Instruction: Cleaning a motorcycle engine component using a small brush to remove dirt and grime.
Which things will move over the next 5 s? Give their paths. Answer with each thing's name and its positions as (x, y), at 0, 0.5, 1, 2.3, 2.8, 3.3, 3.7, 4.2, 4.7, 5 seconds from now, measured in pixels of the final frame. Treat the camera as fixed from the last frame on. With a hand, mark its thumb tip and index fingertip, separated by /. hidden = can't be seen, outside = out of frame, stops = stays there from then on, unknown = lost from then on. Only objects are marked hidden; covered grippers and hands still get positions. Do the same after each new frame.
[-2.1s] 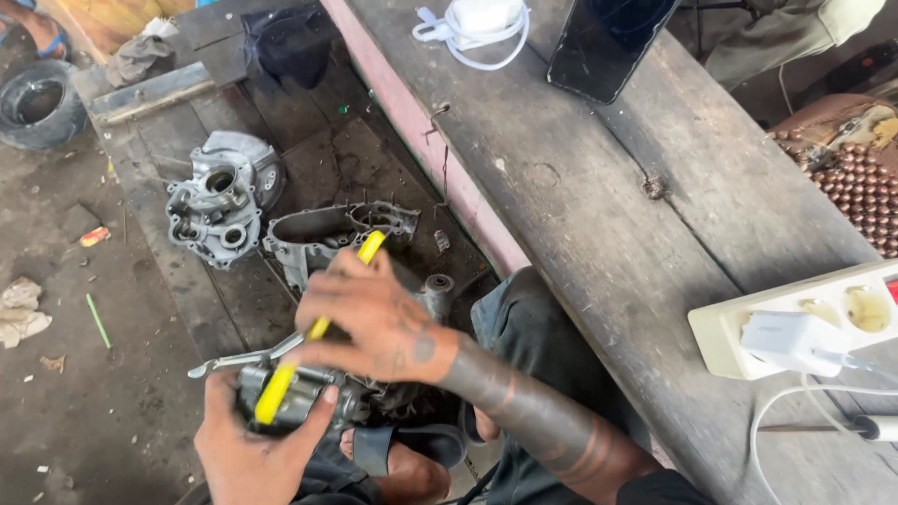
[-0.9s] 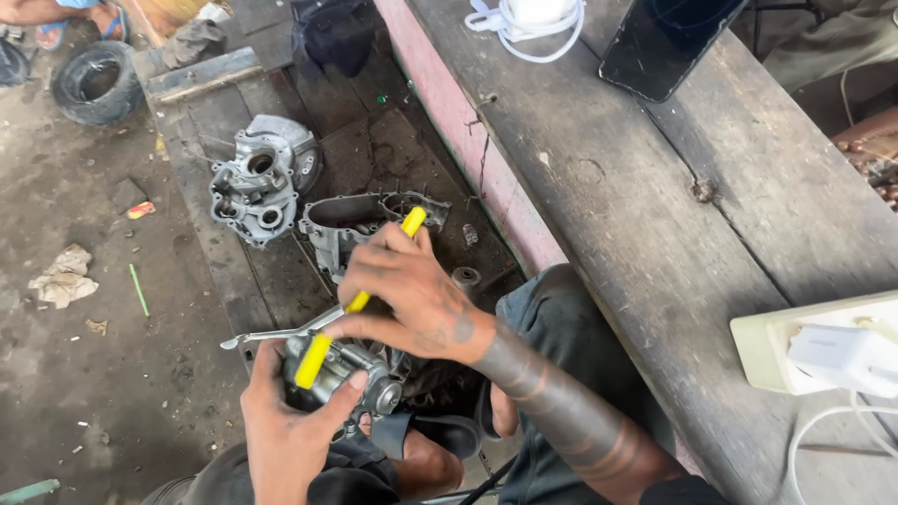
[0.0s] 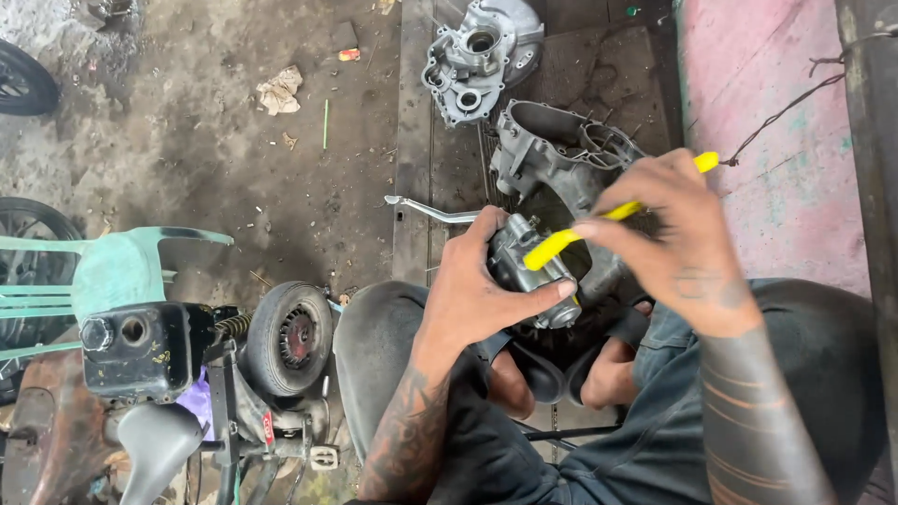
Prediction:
yellow-handled cleaning brush: (622, 212) (606, 215) (594, 222) (632, 211) (621, 210) (665, 161) (500, 267) (502, 273) (515, 265) (544, 266)
silver metal carburetor: (533, 272) (530, 264) (540, 267) (539, 273) (547, 277) (485, 241) (415, 210) (444, 221) (452, 213) (423, 211)
left hand: (570, 284)/(514, 247) (568, 267)/(505, 249) (570, 270)/(513, 242) (566, 285)/(527, 244) (568, 281)/(519, 228) (454, 213)/(455, 188) (371, 214)/(374, 212) (408, 231)/(387, 197) (429, 227)/(396, 198) (385, 223)/(364, 215)
right hand: (589, 216)/(607, 208) (554, 226)/(592, 210) (557, 221)/(587, 221) (593, 213)/(621, 200) (579, 225)/(604, 215) (670, 151)/(663, 170) (515, 283)/(502, 265) (514, 283)/(496, 264) (513, 277)/(498, 262) (549, 272)/(533, 260)

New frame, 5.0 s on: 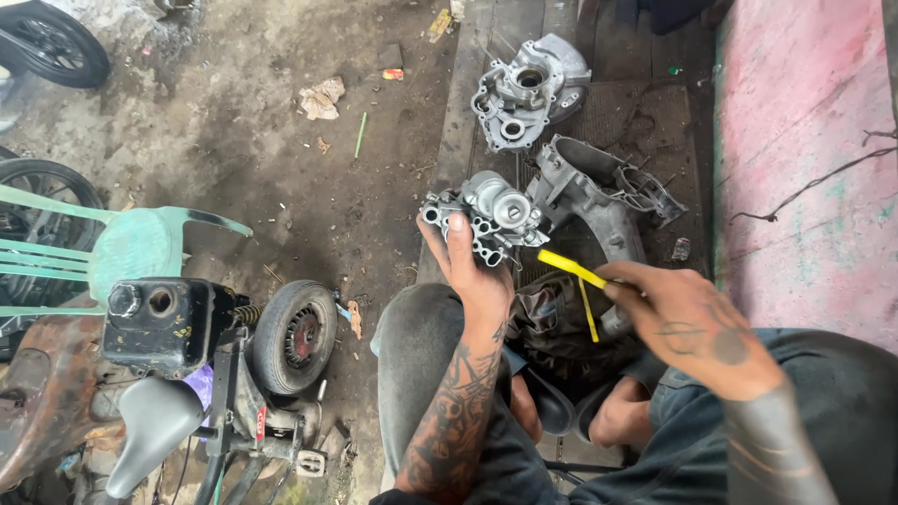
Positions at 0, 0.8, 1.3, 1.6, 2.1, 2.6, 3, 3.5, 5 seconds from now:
yellow-handled cleaning brush: (600, 283) (635, 249) (660, 244) (640, 241) (640, 243) (698, 228) (662, 221) (649, 247) (652, 262)
silver metal carburetor: (485, 219) (528, 229) (533, 232) (511, 226) (530, 227) (516, 228) (528, 226) (516, 234) (508, 246)
left hand: (456, 222)/(423, 216) (528, 227)/(496, 208) (527, 221)/(464, 207) (500, 219)/(443, 232) (533, 235)/(461, 240) (511, 231)/(451, 244) (528, 245)/(454, 247) (529, 258)/(454, 244) (518, 281)/(457, 241)
right hand: (607, 289)/(588, 277) (609, 255)/(614, 243) (620, 253)/(627, 239) (610, 240)/(616, 227) (612, 236)/(619, 224) (657, 227)/(661, 224) (629, 224)/(633, 213) (648, 253)/(636, 242) (652, 283)/(589, 246)

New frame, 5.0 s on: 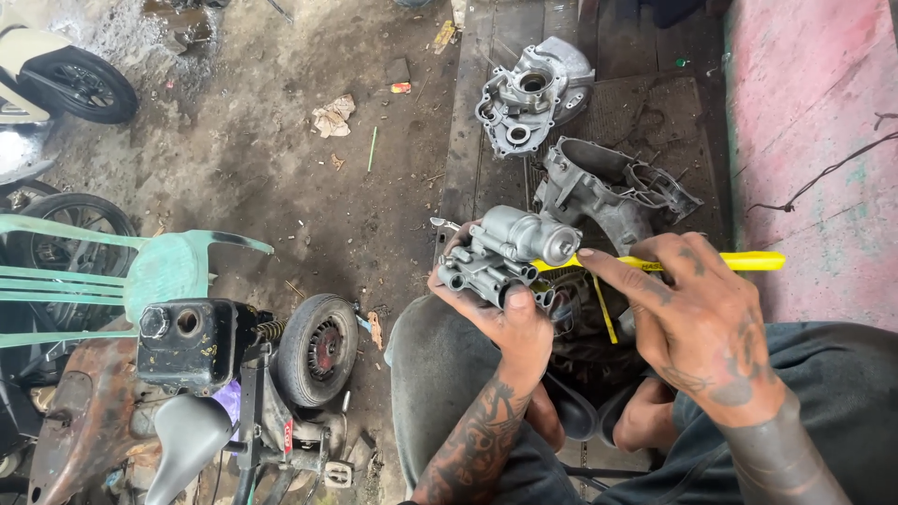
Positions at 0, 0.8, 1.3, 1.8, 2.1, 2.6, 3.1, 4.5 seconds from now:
yellow-handled cleaning brush: (651, 264) (665, 244) (679, 242) (675, 226) (645, 250) (658, 254) (753, 210) (706, 228)
silver metal carburetor: (505, 255) (520, 250) (516, 251) (511, 242) (510, 235) (506, 232) (520, 249) (547, 253)
left hand: (514, 291)/(456, 253) (491, 271)/(469, 225) (484, 267)/(455, 226) (468, 247)/(480, 214) (474, 234)/(478, 224) (493, 245)/(444, 220) (475, 262)/(482, 211) (506, 242)/(529, 208)
right hand: (653, 285)/(586, 252) (670, 254)/(615, 240) (673, 250)/(627, 237) (669, 238)/(639, 216) (639, 260)/(623, 240) (645, 262)/(635, 234) (706, 231)/(702, 208) (685, 231)/(677, 220)

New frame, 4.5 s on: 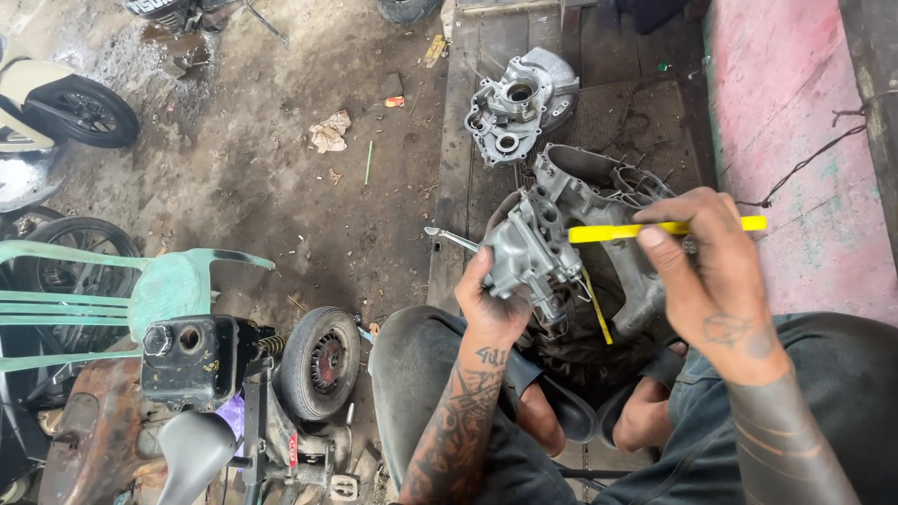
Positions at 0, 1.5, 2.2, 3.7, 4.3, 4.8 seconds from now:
yellow-handled cleaning brush: (668, 229) (679, 223) (664, 268) (714, 238) (747, 243) (737, 247)
silver metal carburetor: (528, 258) (518, 290) (520, 288) (548, 282) (576, 312) (590, 335)
left hand: (487, 250)/(510, 216) (464, 274)/(527, 232) (466, 271)/(529, 234) (565, 320)/(524, 241) (598, 360)/(565, 297) (603, 377)/(578, 308)
right hand: (649, 232)/(642, 222) (642, 242)/(641, 225) (630, 275)/(628, 254) (655, 234)/(660, 224) (668, 260)/(672, 241) (673, 251)/(684, 256)

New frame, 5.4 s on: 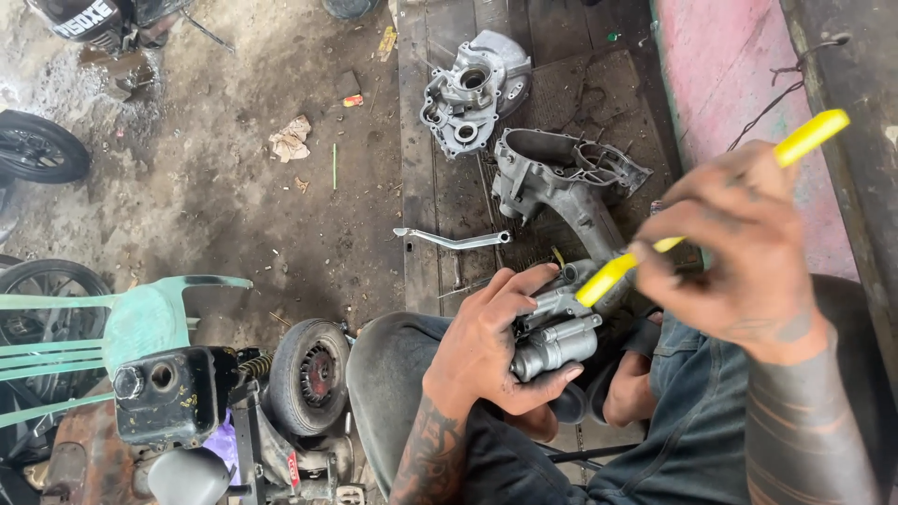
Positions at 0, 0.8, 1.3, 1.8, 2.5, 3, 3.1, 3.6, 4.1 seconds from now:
yellow-handled cleaning brush: (699, 224) (602, 226) (624, 234) (616, 191) (654, 208) (617, 246) (598, 265) (603, 273) (533, 262)
silver metal carburetor: (553, 325) (511, 290) (507, 290) (507, 289) (582, 258) (471, 247) (466, 255) (468, 251) (452, 254)
left hand: (574, 367)/(536, 306) (542, 333)/(474, 291) (544, 327)/(468, 302) (542, 333)/(471, 314) (609, 339)/(514, 209) (469, 285)/(421, 224) (475, 295)/(415, 229) (477, 294)/(413, 228) (477, 290)/(413, 248)
right hand: (638, 226)/(656, 225) (619, 235)/(579, 219) (591, 254)/(568, 224) (620, 205)/(597, 190) (665, 223)/(591, 204) (609, 255)/(612, 253) (579, 275)/(581, 270) (601, 286)/(624, 274) (543, 270)/(530, 233)

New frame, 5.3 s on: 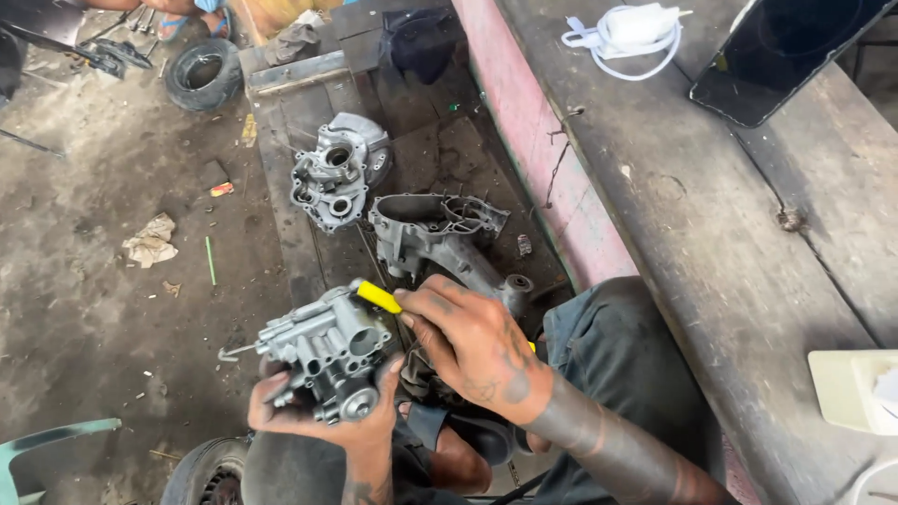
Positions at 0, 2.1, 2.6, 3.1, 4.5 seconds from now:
yellow-handled cleaning brush: (404, 311) (394, 321) (409, 335) (408, 330) (448, 300)
silver metal carburetor: (328, 351) hidden hidden (284, 370) (340, 339)
right hand: (411, 320)/(397, 302) (395, 330)/(386, 326) (389, 339)/(380, 331) (393, 332)/(387, 326) (420, 334)/(405, 324)

